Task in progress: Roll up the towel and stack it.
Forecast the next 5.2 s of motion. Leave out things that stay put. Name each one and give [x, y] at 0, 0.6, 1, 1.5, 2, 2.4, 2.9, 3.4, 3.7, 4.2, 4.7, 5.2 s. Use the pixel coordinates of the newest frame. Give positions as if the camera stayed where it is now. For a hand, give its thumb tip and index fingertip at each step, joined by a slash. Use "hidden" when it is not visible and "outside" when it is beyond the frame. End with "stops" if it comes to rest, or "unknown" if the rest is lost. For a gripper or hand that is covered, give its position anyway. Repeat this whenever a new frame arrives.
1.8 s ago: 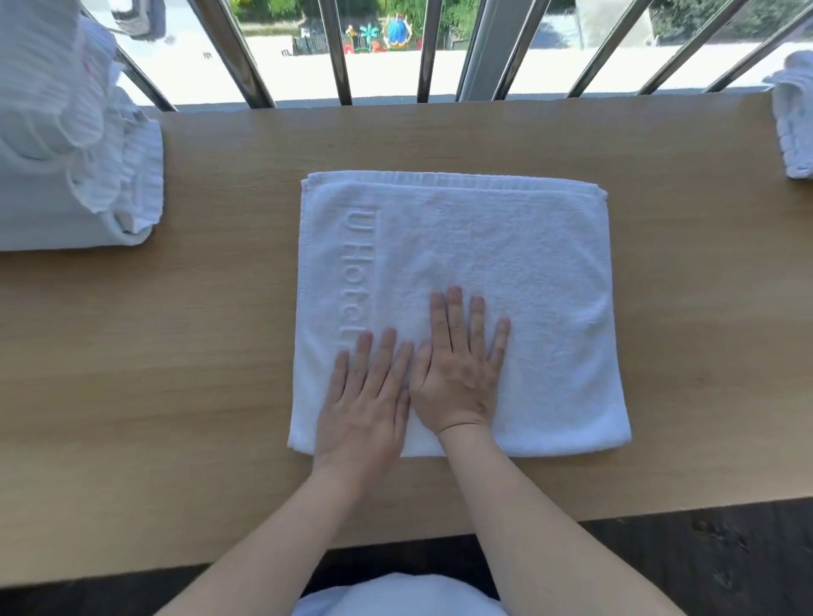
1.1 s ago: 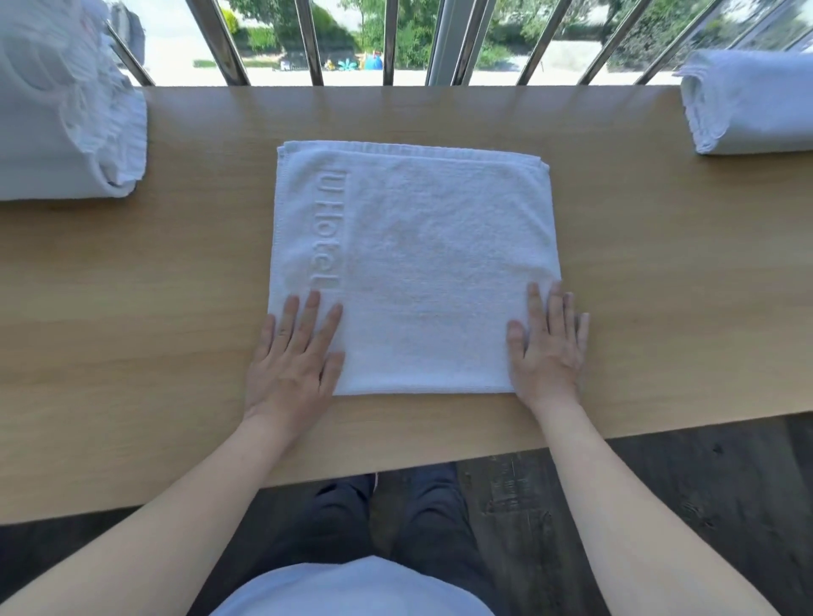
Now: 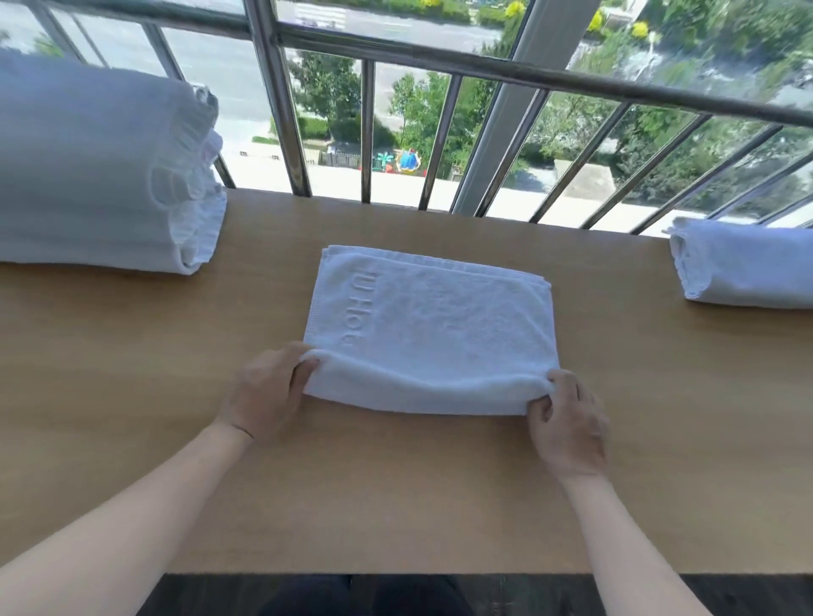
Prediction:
white towel with hotel logo: [432, 337] [431, 301] [432, 299] [442, 296] [440, 304] [432, 291] [133, 161] outside outside outside outside outside
left hand: [314, 353]/[308, 350] [315, 219]/[316, 260] [342, 244]/[322, 239] [425, 285]/[417, 250] [370, 271]/[337, 257] [371, 245]/[356, 234] [132, 94]/[133, 83] outside outside outside outside outside
right hand: [543, 409]/[549, 382] [547, 265]/[543, 262] [541, 277]/[553, 263] [467, 286]/[475, 255] [514, 291]/[536, 276] [502, 268]/[506, 254] [215, 84]/[219, 53] outside [130, 50]/[200, 82] [138, 75]/[187, 61] outside/[18, 58] [143, 116]/[185, 106]

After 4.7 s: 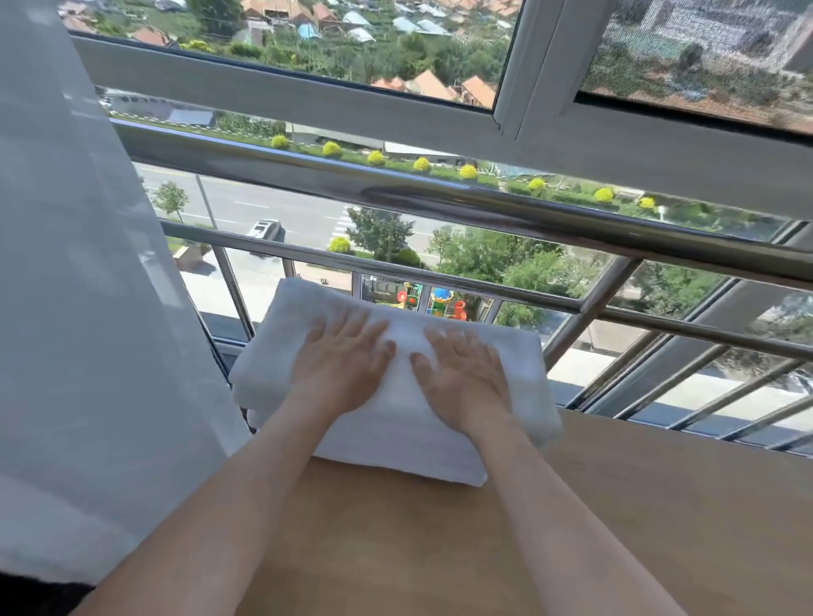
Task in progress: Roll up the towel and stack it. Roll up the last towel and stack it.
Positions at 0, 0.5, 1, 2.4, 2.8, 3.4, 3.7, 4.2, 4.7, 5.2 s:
white towel with hotel logo: [400, 362] [405, 370] [366, 338] stops
left hand: [388, 339]/[384, 313] [403, 347]/[377, 316] [656, 513]/[608, 454] outside outside outside outside outside outside outside
right hand: [421, 353]/[430, 328] [531, 382]/[533, 363] [727, 583]/[729, 534] outside outside outside outside outside outside outside

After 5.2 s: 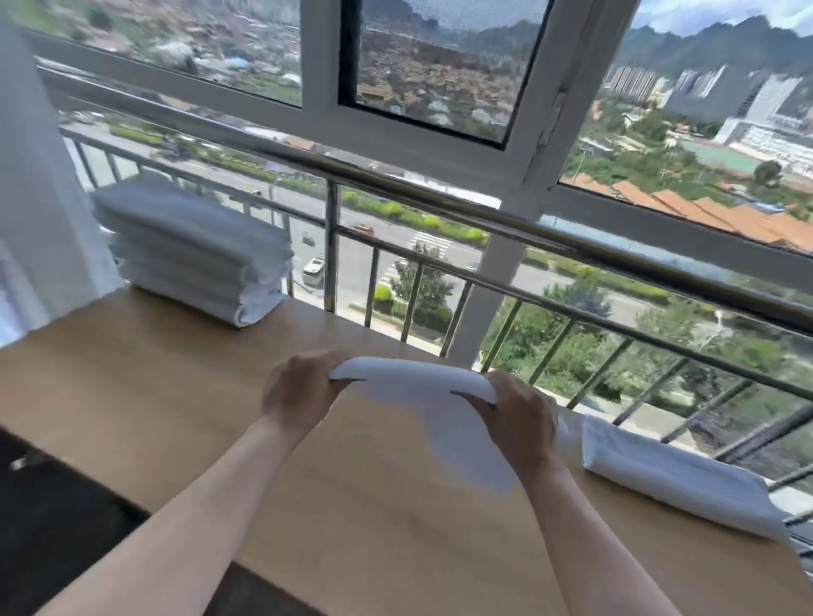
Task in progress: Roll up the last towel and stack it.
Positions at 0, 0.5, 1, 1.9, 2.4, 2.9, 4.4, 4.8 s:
plain white folded towel: [426, 396] [248, 323] [175, 204] [185, 181] [185, 196] [188, 189] [211, 222] [206, 229]
left hand: [351, 377]/[345, 373] [166, 310]/[183, 304] [97, 176]/[100, 173] [121, 168]/[116, 152] [115, 149]/[123, 162] [130, 157]/[136, 146] [199, 210]/[218, 199] [161, 195]/[167, 181]
right hand: [461, 397]/[488, 391] [283, 304]/[305, 312] [190, 176]/[227, 189] [236, 209]/[230, 188] [214, 230]/[218, 221] [218, 229]/[216, 214] [227, 208]/[245, 206] [208, 207]/[241, 214]

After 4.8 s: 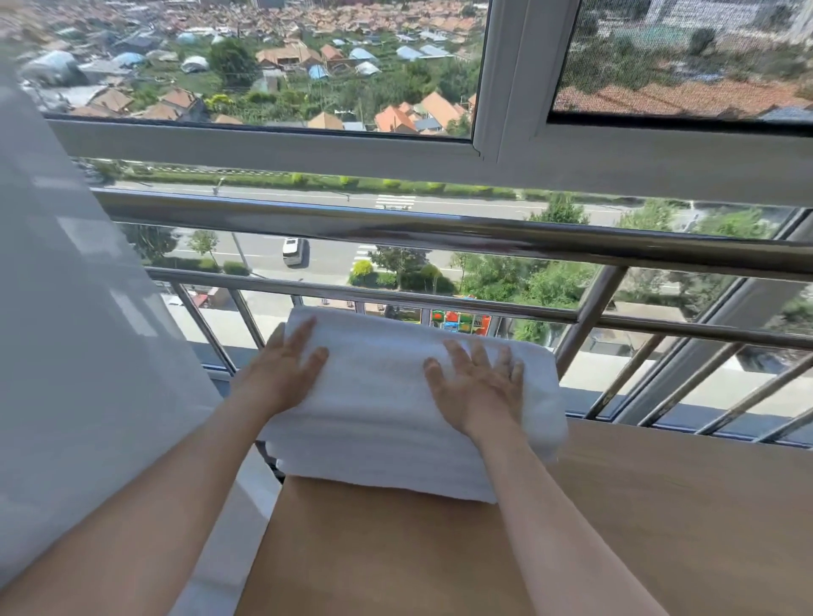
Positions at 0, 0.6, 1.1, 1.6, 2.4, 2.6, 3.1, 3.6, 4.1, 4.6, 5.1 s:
plain white folded towel: [400, 375] [403, 400] [399, 409] stops
left hand: [324, 348]/[311, 316] [349, 375]/[340, 339] [548, 535]/[547, 489] outside outside outside outside outside outside outside outside
right hand: [434, 360]/[452, 339] [496, 398]/[509, 370] [596, 524]/[607, 485] outside outside outside outside outside outside outside outside

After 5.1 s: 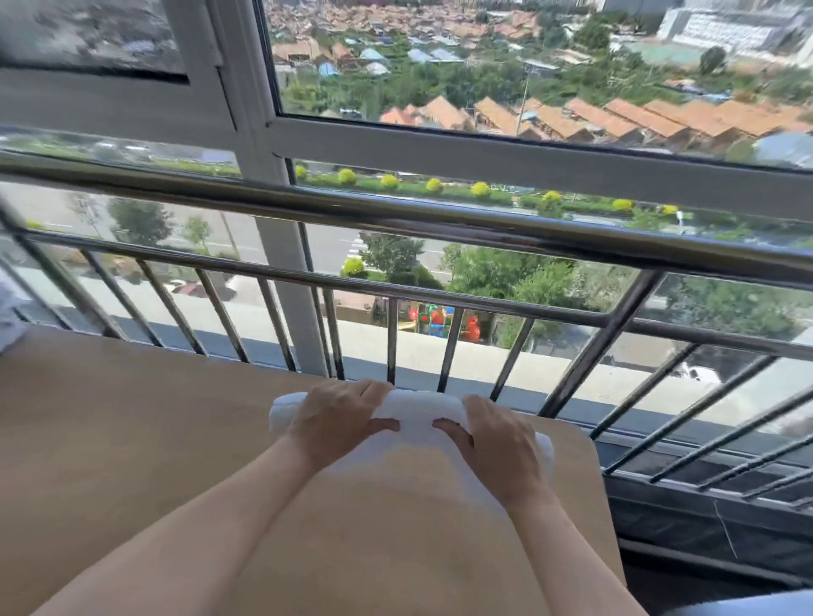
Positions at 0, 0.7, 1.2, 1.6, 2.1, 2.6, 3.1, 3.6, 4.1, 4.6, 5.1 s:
white towel with grid pattern: [413, 422] outside outside outside outside outside outside outside outside outside outside
left hand: [393, 436]/[376, 400] outside outside outside outside outside outside outside outside outside outside
right hand: [442, 418]/[466, 416] outside outside outside outside outside outside outside outside outside outside

